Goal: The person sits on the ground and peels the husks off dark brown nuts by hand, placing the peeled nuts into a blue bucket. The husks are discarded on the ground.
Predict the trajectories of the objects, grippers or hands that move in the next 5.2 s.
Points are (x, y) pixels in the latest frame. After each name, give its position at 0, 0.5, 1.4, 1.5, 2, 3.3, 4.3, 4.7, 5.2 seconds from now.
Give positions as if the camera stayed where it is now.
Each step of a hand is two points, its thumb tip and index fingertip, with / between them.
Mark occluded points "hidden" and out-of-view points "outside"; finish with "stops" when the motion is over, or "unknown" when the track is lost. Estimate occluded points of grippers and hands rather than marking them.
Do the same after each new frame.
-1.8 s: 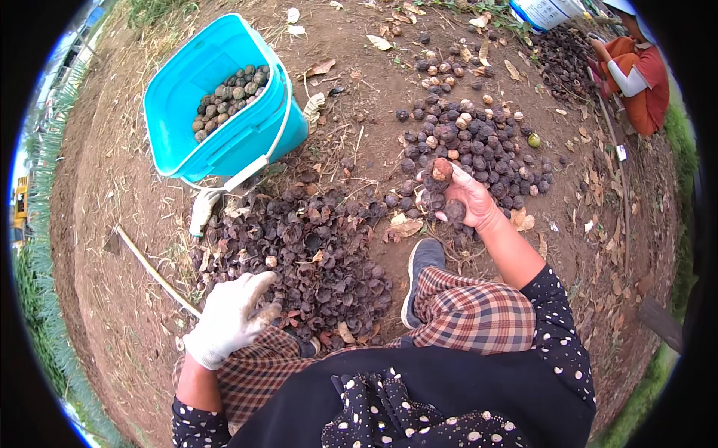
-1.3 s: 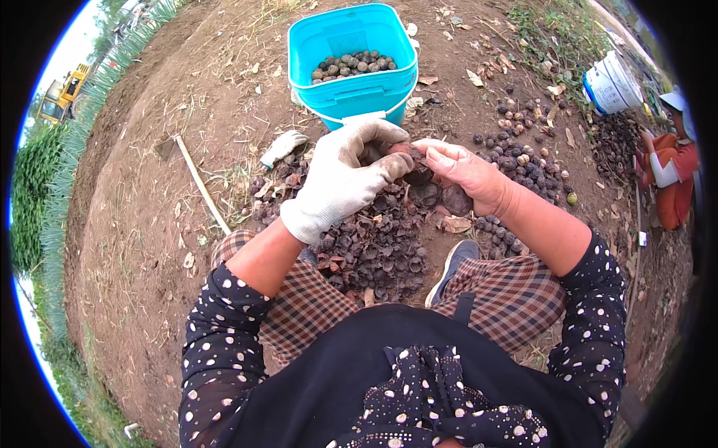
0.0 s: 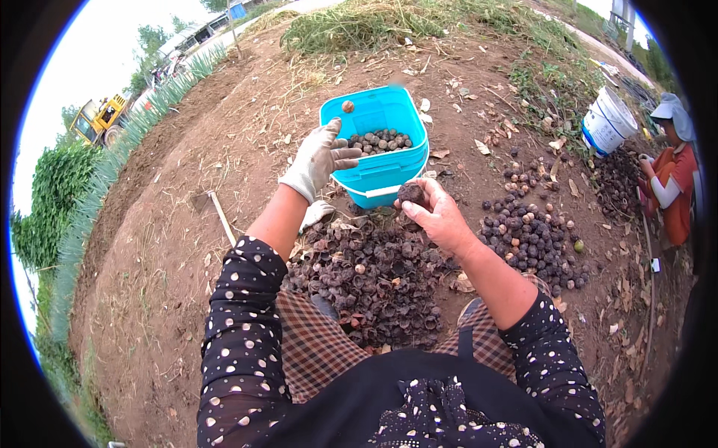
dark husked nut: (411, 196) (394, 208) (378, 224) (379, 226) (380, 234) (378, 225) (378, 238) (376, 239) (372, 251)
left hand: (335, 122)/(340, 131) (392, 234)/(393, 189) (378, 242)/(381, 211) (381, 246)/(385, 215) (377, 250)/(384, 227) (377, 226)/(377, 219) (381, 237)/(383, 229) (380, 262)/(384, 233) (374, 273)/(382, 241)
right hand: (402, 203)/(402, 184) (394, 217)/(385, 205) (386, 241)/(386, 232) (386, 240)/(386, 233) (393, 245)/(394, 244) (387, 236)/(388, 229) (393, 238)/(394, 239) (388, 245)/(389, 241) (389, 253)/(388, 250)

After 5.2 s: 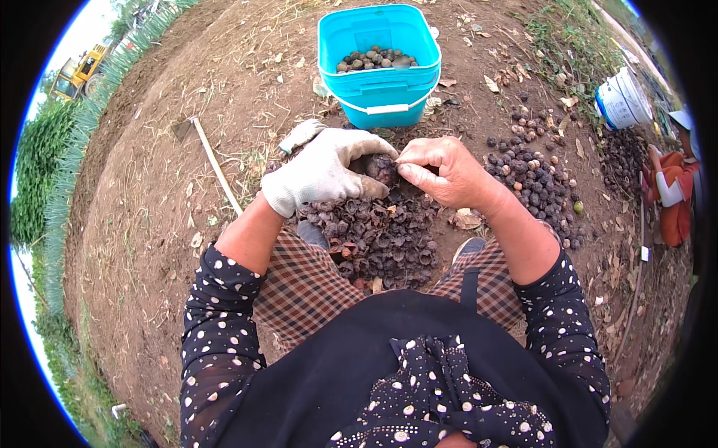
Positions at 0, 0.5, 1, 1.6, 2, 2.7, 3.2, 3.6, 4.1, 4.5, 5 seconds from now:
dark husked nut: (380, 169) (375, 145) (386, 156) (384, 140) (393, 150) (395, 153) (395, 170) (394, 174) (397, 151) (394, 147) (403, 139)
left hand: (381, 196)/(393, 159) (378, 170)/(385, 129) (385, 183)/(394, 140) (384, 167)/(390, 123) (380, 160)/(390, 131) (367, 148)/(386, 137) (381, 159)/(388, 157) (382, 158)/(387, 158) (384, 155)/(392, 135) (381, 151)/(385, 132) (395, 147)/(392, 137)
right hand: (402, 173)/(400, 170) (406, 152)/(397, 143) (406, 170)/(403, 163) (397, 156)/(388, 143) (397, 163)/(393, 150) (401, 159)/(394, 164) (396, 182)/(401, 175) (397, 188)/(400, 177) (400, 162)/(396, 148) (403, 157)/(393, 148) (407, 136)/(390, 142)

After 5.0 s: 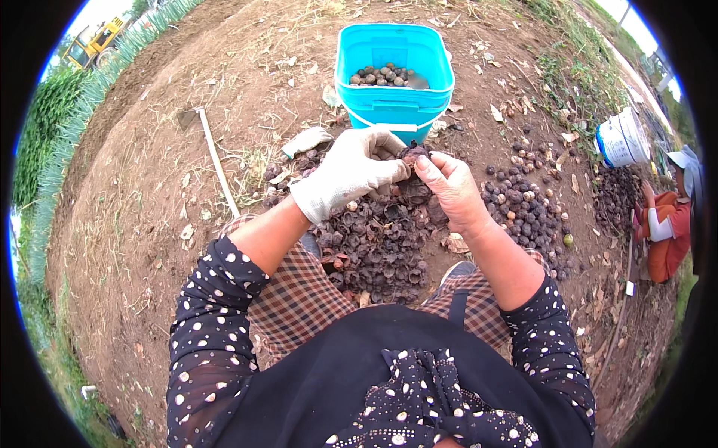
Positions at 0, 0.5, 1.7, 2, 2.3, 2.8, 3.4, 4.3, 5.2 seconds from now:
dark husked nut: (414, 159) (408, 170) (409, 159) (404, 170) (404, 172) (403, 178) (404, 178) (404, 170) (407, 163)
dark husked nut: (414, 189) (410, 206) (434, 176) (428, 180) (425, 181) (424, 186) (427, 184) (431, 182) (435, 176)
left hand: (407, 166)/(404, 156) (384, 165)/(394, 158) (402, 158)/(400, 142) (391, 165)/(401, 149) (397, 168)/(398, 155) (396, 170)/(397, 167) (388, 170)/(396, 164) (390, 177)/(404, 167) (396, 171)/(405, 151)
right hand: (419, 157)/(401, 161) (420, 166)/(394, 176) (405, 178)/(422, 147) (404, 187)/(412, 155) (407, 189)/(410, 155) (405, 192)/(404, 158) (405, 193)/(406, 161) (406, 185)/(408, 153) (409, 172)/(414, 162)

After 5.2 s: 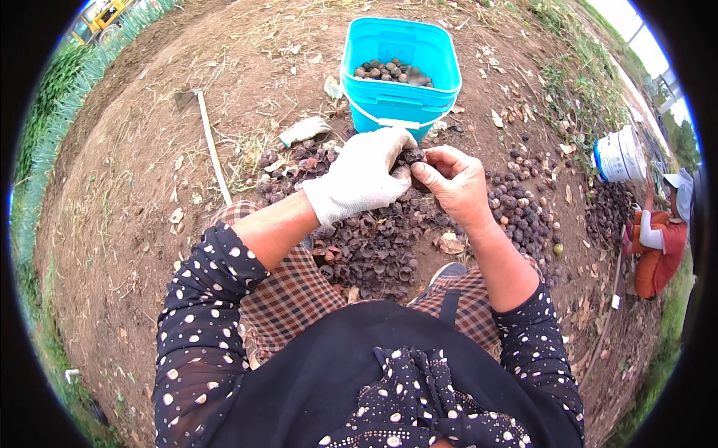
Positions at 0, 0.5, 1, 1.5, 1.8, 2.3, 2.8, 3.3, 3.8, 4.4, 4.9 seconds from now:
dark husked nut: (411, 160) (417, 157) (405, 172) (404, 174) (407, 170) (411, 166) (410, 164) (409, 167) (408, 172) (405, 177) (400, 182)
left hand: (399, 167)/(410, 147) (401, 152)/(409, 149) (390, 173)/(403, 166) (403, 175)/(406, 167) (406, 177)/(411, 168) (402, 177)/(414, 170) (403, 175)/(414, 164) (389, 171)/(400, 162) (404, 168)/(407, 163) (403, 166)/(403, 163) (391, 173)/(399, 167)
right hand: (413, 169)/(417, 159) (417, 167)/(430, 147) (407, 187)/(414, 159) (406, 189)/(412, 159) (409, 186)/(415, 157) (409, 184)/(418, 152) (407, 183)/(415, 149) (406, 184)/(416, 153) (410, 183)/(408, 152) (408, 187)/(406, 155) (408, 194)/(402, 165)

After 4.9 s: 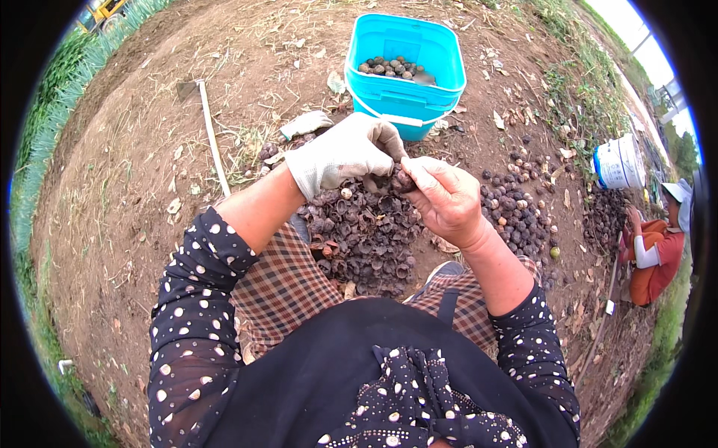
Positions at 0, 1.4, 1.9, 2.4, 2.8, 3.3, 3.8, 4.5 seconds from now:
dark husked nut: (403, 177) (403, 180) (400, 179) (406, 175) (419, 157) (416, 166) (407, 170) (403, 172)
left hand: (394, 168)/(402, 162) (397, 161)/(399, 156) (385, 167)/(402, 159) (404, 162)/(400, 155) (412, 140)/(408, 144) (415, 164)/(407, 160) (397, 168)/(405, 161) (398, 170)/(402, 166)
right hand: (410, 190)/(406, 160) (414, 189)/(410, 162) (417, 188)/(408, 164) (416, 185)/(413, 160) (416, 175)/(429, 144) (411, 178)/(417, 148) (406, 183)/(412, 152) (404, 186)/(409, 157)

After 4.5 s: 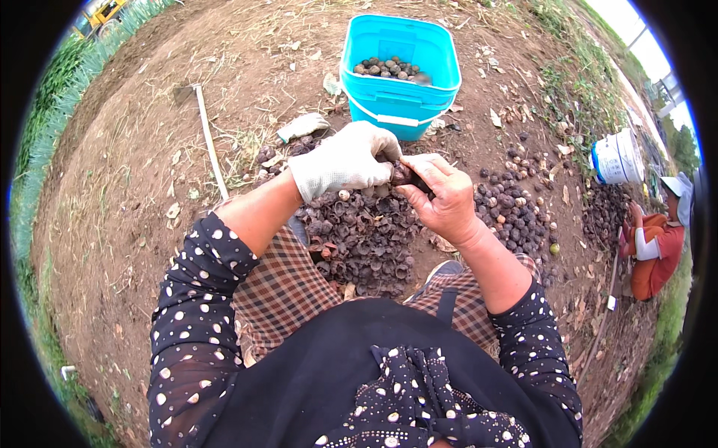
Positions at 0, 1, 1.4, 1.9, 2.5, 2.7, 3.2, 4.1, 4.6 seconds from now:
dark husked nut: (399, 172) (416, 153) (437, 141) (397, 130) (384, 175) (388, 94) hidden hidden hidden
dark husked nut: hidden (440, 171) (433, 174) (455, 152) (469, 149) (470, 147) (442, 149) (437, 149) (437, 143)
dark husked nut: hidden hidden (453, 197) (470, 179) (472, 191) (471, 187) (456, 195) hidden hidden
left hand: (394, 170)/(398, 167) (414, 160)/(409, 143) (410, 159)/(402, 121) (374, 81)/(413, 108) (398, 145)/(402, 179) (388, 72)/(394, 103) (435, 178)/(449, 130) (447, 168)/(446, 131) (439, 148)/(448, 126)
right hand: (400, 187)/(405, 158) (423, 168)/(422, 135) (454, 140)/(427, 141) (476, 130)/(449, 130) (488, 134)/(453, 140) (491, 130)/(459, 140) (458, 146)/(438, 149) (445, 163)/(438, 151) (451, 161)/(445, 151)

